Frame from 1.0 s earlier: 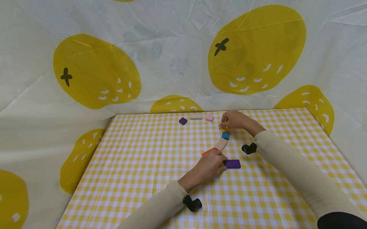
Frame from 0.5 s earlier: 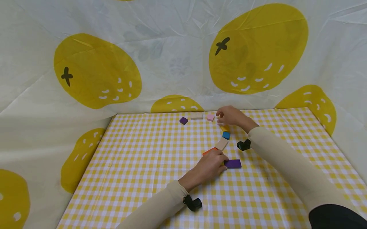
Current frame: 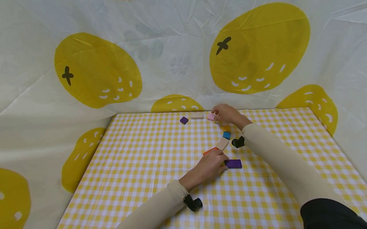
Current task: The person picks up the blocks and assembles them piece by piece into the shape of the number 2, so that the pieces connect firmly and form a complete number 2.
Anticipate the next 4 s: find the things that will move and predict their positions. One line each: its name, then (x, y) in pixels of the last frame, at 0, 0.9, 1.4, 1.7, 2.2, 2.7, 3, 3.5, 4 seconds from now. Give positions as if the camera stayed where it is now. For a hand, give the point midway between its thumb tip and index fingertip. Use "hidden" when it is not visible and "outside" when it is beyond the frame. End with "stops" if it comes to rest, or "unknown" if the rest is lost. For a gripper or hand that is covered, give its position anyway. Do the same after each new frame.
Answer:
small pink block: (211, 117) (211, 117) (213, 118) (214, 119) (217, 120) (219, 121) stops
right hand: (217, 116) (212, 116) (216, 118) (217, 119) (219, 120) (221, 121) stops

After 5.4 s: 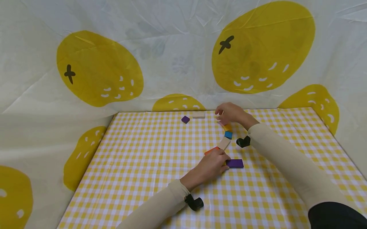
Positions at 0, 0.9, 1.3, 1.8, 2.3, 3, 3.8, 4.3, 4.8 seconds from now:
natural wood rectangular block: (198, 115) (198, 115) (199, 115) (200, 116) (204, 117) (209, 119) (212, 119) stops
right hand: (220, 117) (207, 114) (202, 115) (203, 115) (207, 117) (213, 118) (216, 118) stops

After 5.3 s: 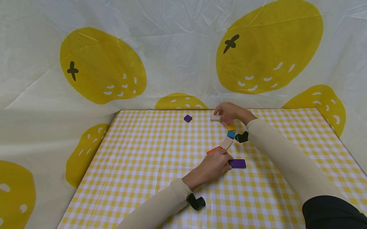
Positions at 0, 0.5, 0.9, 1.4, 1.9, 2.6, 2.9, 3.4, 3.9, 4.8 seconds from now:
small purple square block: (188, 118) (188, 118) (188, 118) (188, 118) (188, 118) (188, 118) (187, 118) (188, 119) (194, 119) (203, 119)
right hand: (221, 118) (222, 117) (222, 117) (214, 114) (201, 114) (191, 116) (191, 117) (191, 119) (197, 120) (206, 121)

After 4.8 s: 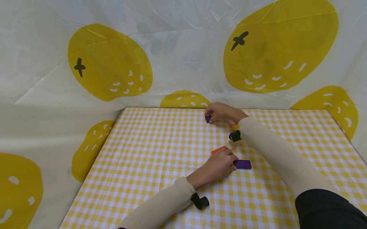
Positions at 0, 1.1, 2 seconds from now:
right hand: (211, 120) (216, 120) (219, 116)

